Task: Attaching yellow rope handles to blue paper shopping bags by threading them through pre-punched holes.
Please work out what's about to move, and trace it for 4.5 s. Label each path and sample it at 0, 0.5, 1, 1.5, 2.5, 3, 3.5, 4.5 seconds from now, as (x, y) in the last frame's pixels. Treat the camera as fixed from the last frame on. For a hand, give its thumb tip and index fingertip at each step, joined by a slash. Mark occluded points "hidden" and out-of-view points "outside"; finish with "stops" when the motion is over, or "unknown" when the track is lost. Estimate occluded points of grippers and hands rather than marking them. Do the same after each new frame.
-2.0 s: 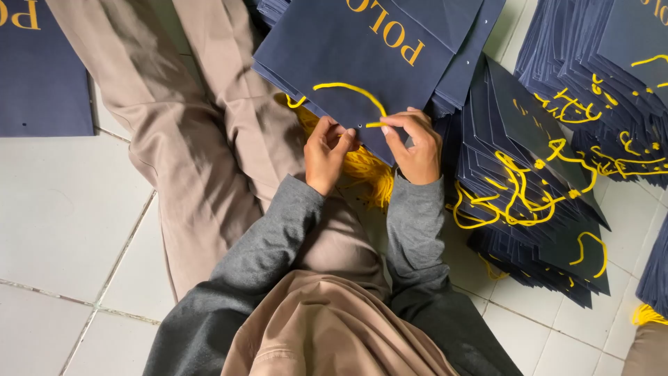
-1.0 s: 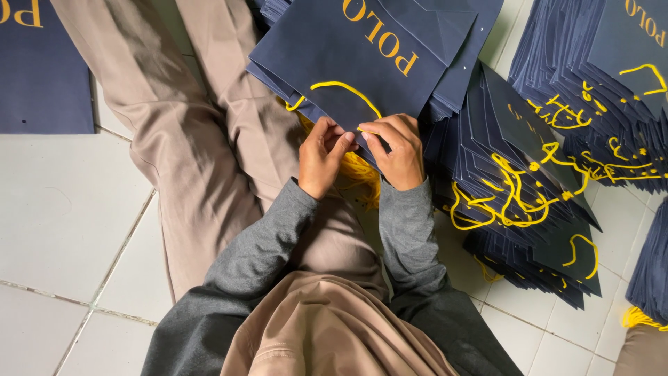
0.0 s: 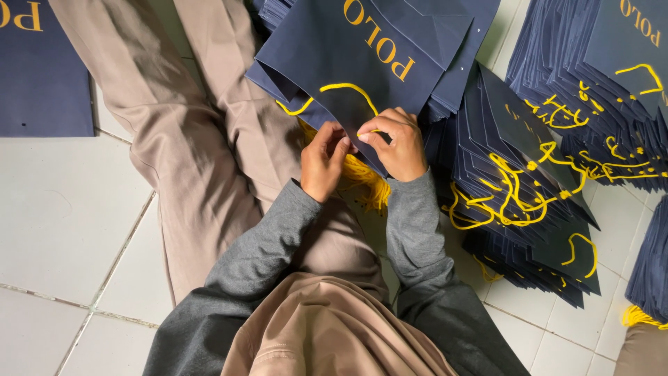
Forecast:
navy POLO paper bag: (360, 67) (361, 70) (365, 51) stops
yellow rope handle: (347, 86) (347, 89) (344, 71) (333, 102) (340, 102) stops
left hand: (346, 137)/(351, 129) (348, 138)/(346, 133) (349, 179)/(354, 176) (347, 154)/(342, 148) (338, 140)/(339, 138) (331, 134)/(327, 130) (339, 137)/(338, 138) (351, 145)/(339, 123)
right hand: (359, 135)/(360, 133) (356, 143)/(358, 134) (378, 121)/(383, 120) (355, 155)/(355, 148) (347, 131)/(353, 130) (342, 138)/(342, 135) (342, 137)/(344, 135) (351, 140)/(346, 135)

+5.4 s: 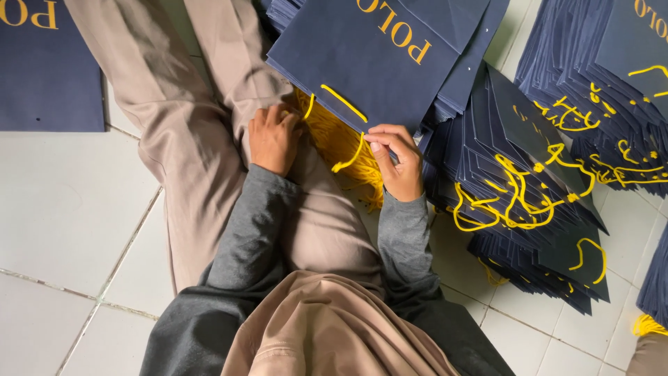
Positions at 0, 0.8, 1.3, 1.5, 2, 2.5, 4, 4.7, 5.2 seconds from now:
yellow rope handle: (344, 101) (344, 100) (346, 98) (344, 99) (330, 97) (330, 96) (330, 97) (334, 100) (344, 105)
left hand: (300, 133)/(297, 119) (323, 122)/(323, 120) (321, 127)/(320, 122) (309, 122)/(305, 119) (307, 116)/(307, 116) (304, 121)/(305, 115) (298, 112)/(301, 112) (320, 121)/(311, 108) (329, 143)/(323, 125)
right hand: (374, 140)/(365, 139) (324, 148)/(324, 145) (330, 128)/(331, 126) (316, 121)/(313, 119) (317, 101)/(318, 100) (310, 114)/(307, 107) (320, 115)/(318, 113) (322, 114)/(318, 112) (358, 108)/(357, 100)

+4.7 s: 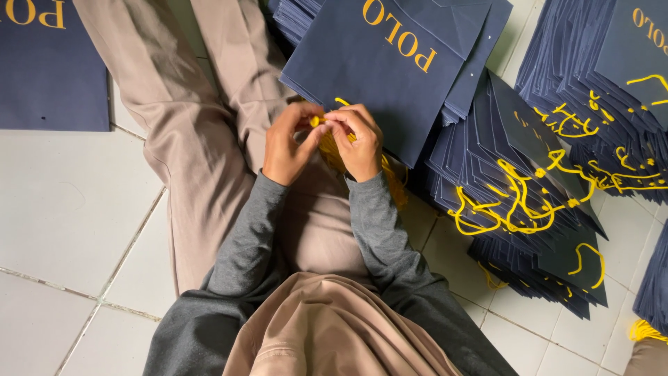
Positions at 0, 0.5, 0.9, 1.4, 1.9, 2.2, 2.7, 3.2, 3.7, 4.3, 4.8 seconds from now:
navy POLO paper bag: (382, 59) (382, 59) (388, 61) (389, 65) (387, 63) (387, 66) (391, 64) (485, 81) (398, 71) stops
yellow rope handle: (341, 103) (351, 109) (351, 116) (384, 84) (433, 91) (394, 79) (407, 83) hidden hidden hidden hidden
yellow rope handle: hidden hidden hidden hidden hidden hidden hidden hidden hidden (331, 136) (340, 161)
left hand: (327, 124)/(318, 111) (335, 146)/(329, 128) (334, 133)/(329, 104) (332, 137)/(331, 99) (356, 159)/(372, 132) (330, 141)/(333, 132) (385, 146)/(394, 148) (361, 97)/(354, 66) (306, 119)/(312, 108) (282, 105)/(287, 104) (289, 139)/(301, 128)
right hand: (329, 117)/(325, 116) (365, 112)/(364, 104) (352, 121)/(354, 118) (385, 118)/(395, 96) (434, 115)/(427, 109) (408, 105)/(431, 82) (332, 102)/(319, 60) (496, 152)/(541, 145) (346, 161)/(347, 153) (391, 173)/(389, 170) (373, 170)/(371, 154)

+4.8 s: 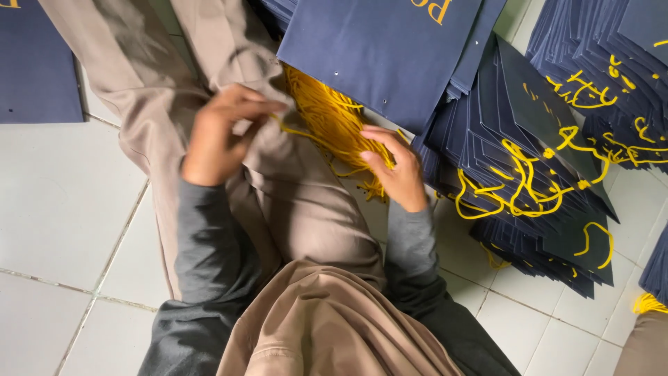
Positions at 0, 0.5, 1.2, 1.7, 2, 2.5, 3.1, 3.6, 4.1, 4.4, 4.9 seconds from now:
navy POLO paper bag: (384, 42) (384, 42) (358, 36) (343, 38) (339, 39) (340, 41) (331, 43) (322, 50) (315, 49) (293, 57) (314, 48)
yellow rope handle: (326, 143) (367, 152) (365, 153) (351, 154) (348, 154) (351, 153) (353, 154) (358, 164) (350, 169) (344, 168) (370, 154)
left hand: (269, 121)/(281, 108) (334, 101)/(334, 90) (342, 120)/(324, 82) (350, 125)/(328, 81) (351, 126)/(327, 82) (355, 129)/(335, 90) (331, 113)/(334, 94) (330, 112)/(333, 105) (325, 111)/(327, 109) (323, 106)/(323, 97) (338, 94)/(343, 83)
right hand: (364, 150)/(362, 133) (393, 128)/(389, 116) (363, 112)/(361, 104) (345, 107)/(337, 102) (344, 107)/(333, 106) (342, 100)/(336, 110) (334, 103)/(332, 104) (345, 100)/(335, 104) (333, 105)/(320, 96) (322, 137)/(320, 105) (353, 107)/(347, 90)

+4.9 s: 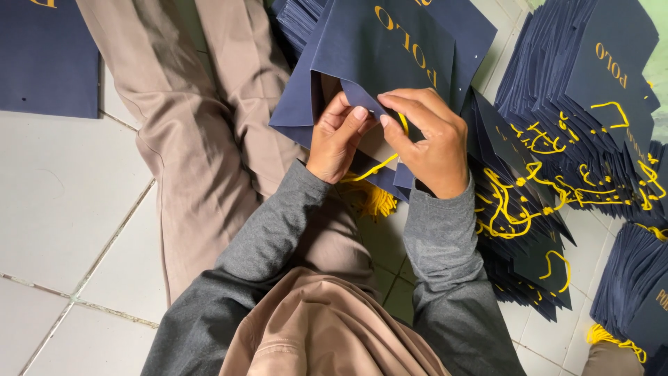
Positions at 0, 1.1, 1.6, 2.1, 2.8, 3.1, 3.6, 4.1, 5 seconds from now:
navy POLO paper bag: (381, 54) (384, 51) (383, 49) (391, 53) (397, 53) stops
yellow rope handle: (390, 160) (391, 155) (388, 154) (404, 151) (412, 151) (411, 151) (413, 149) (420, 148) (420, 151)
left hand: (362, 109)/(366, 101) (363, 106)/(358, 88) (364, 105)/(354, 83) (382, 111)/(363, 86) (382, 115)/(372, 102) (384, 118)/(374, 101) (384, 116)/(387, 107) (390, 123)/(396, 114) (393, 132)/(391, 121)
right hand: (386, 114)/(383, 99) (389, 108)/(382, 93) (385, 106)/(387, 83) (390, 117)/(392, 113) (391, 113)/(395, 122) (393, 116)/(397, 122) (401, 121)/(402, 122) (405, 123)/(407, 126) (409, 127)/(410, 131)

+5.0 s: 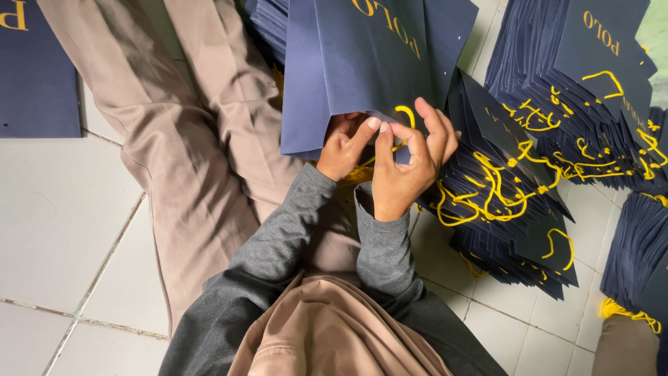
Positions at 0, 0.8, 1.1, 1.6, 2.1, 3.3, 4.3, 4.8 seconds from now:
navy POLO paper bag: (367, 50) (371, 47) (368, 47) (369, 46) (345, 45) (320, 68) (312, 81) (311, 80)
yellow rope handle: (401, 144) (402, 144) (399, 141) (403, 140) (352, 83) (289, 118) (272, 130) (269, 132)
left hand: (373, 127)/(371, 115) (375, 119)/(370, 110) (374, 111)/(369, 110) (372, 116)/(367, 111) (333, 86)/(307, 63) (322, 152)/(307, 142) (307, 146)/(299, 133) (309, 149)/(297, 132)
right hand: (385, 121)/(386, 126) (386, 118)/(389, 124) (382, 120)/(384, 124) (382, 117)/(386, 124) (307, 203)/(314, 206) (350, 131)/(356, 114) (333, 142)/(342, 105) (329, 138)/(328, 110)

